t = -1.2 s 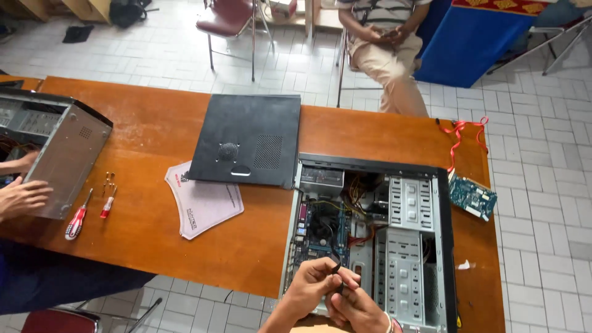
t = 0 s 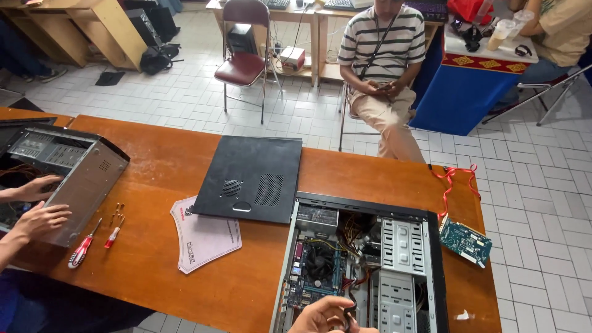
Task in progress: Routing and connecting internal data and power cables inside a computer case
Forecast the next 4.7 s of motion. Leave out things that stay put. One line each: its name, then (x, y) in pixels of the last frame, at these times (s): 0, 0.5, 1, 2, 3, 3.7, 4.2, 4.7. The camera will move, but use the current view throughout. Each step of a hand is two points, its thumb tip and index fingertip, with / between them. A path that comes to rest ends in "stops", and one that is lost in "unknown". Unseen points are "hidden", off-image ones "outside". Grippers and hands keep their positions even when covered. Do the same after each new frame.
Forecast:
black twisted SATA cable: (349, 314) (324, 297) (318, 300) (319, 300) (314, 319) (298, 314) outside (307, 310)
left hand: (348, 332)/(353, 302) (349, 313)/(338, 304) (341, 304)/(331, 301) (335, 321)/(328, 297) outside/(321, 308) outside outside (314, 316)/(320, 305)

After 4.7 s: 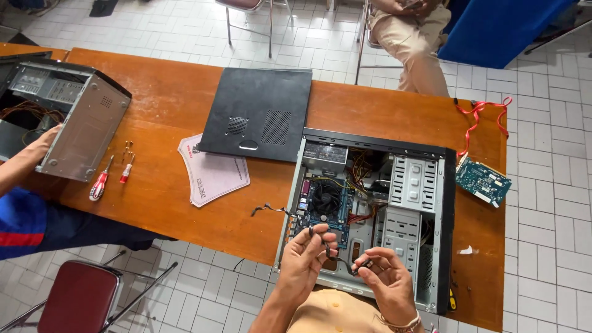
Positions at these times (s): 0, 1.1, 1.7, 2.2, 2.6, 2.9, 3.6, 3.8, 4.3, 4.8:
black twisted SATA cable: (313, 232) (329, 233) (336, 253) (347, 275) (323, 276) (320, 269) (322, 274) (317, 254) (314, 244) (315, 235)
left hand: (318, 237)/(325, 228) (320, 241)/(324, 249) (331, 240)/(333, 263) (352, 283)/(345, 277) (307, 286)/(309, 276) (301, 260)/(298, 252) (316, 250)/(319, 248) (305, 249)/(308, 244) (287, 237)/(288, 231) (298, 231)/(299, 229)
right hand: (361, 269)/(366, 254) (368, 214)/(373, 206) (370, 247)/(369, 237) (378, 242)/(377, 229) (381, 222)/(369, 225) (362, 229)/(358, 229) (346, 258)/(346, 256) (351, 244)/(344, 246) (358, 241)/(350, 240) (354, 243)/(342, 246)

